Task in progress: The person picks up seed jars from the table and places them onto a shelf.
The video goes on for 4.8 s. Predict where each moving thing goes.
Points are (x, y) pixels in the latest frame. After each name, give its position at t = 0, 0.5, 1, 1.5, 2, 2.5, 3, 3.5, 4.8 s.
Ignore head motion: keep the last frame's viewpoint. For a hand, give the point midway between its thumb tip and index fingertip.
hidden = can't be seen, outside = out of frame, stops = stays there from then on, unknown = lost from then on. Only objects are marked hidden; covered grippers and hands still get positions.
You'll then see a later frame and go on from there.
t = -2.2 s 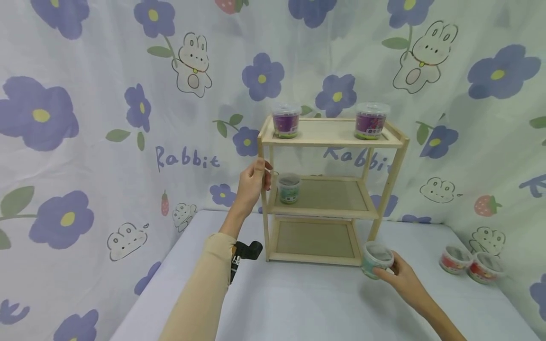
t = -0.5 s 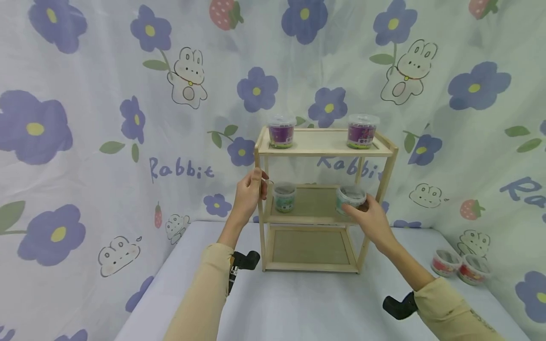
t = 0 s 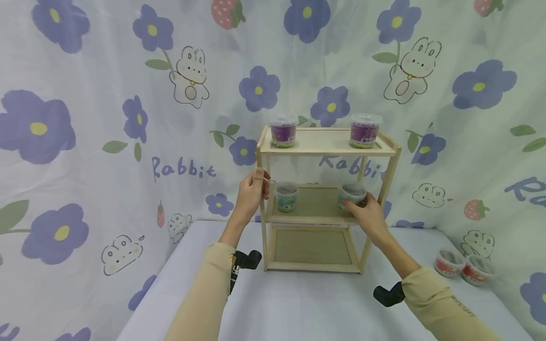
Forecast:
right hand: (344, 198) (341, 199) (334, 201) (333, 199) (344, 207) (387, 240) (442, 272) (449, 278) (440, 261)

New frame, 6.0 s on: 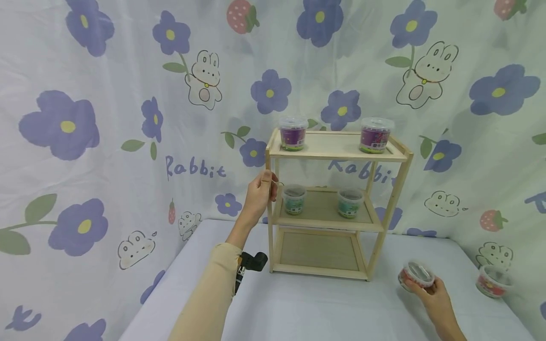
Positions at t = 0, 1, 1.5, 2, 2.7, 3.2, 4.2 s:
red-labeled seed jar: (415, 278) (333, 260) (302, 248) (291, 246) stops
right hand: (412, 277) (324, 263) (294, 251) (283, 249) (282, 250) (290, 251) (329, 278)

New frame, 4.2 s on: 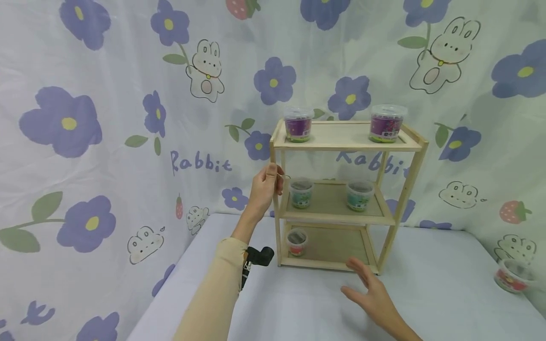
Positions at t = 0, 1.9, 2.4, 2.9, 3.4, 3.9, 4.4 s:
red-labeled seed jar: (514, 276) hidden (510, 274) (498, 274) (484, 273) (440, 287) (398, 285)

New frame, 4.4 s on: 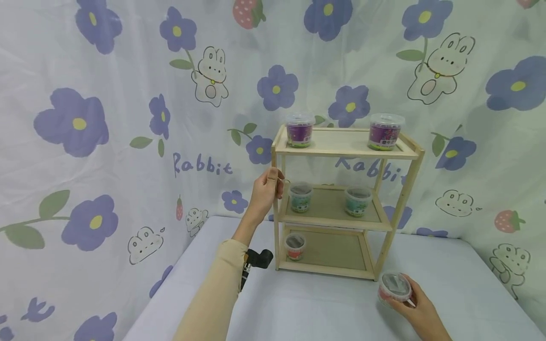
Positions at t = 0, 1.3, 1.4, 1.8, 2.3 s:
red-labeled seed jar: (395, 289) (351, 252) stops
right hand: (388, 288) (346, 251) stops

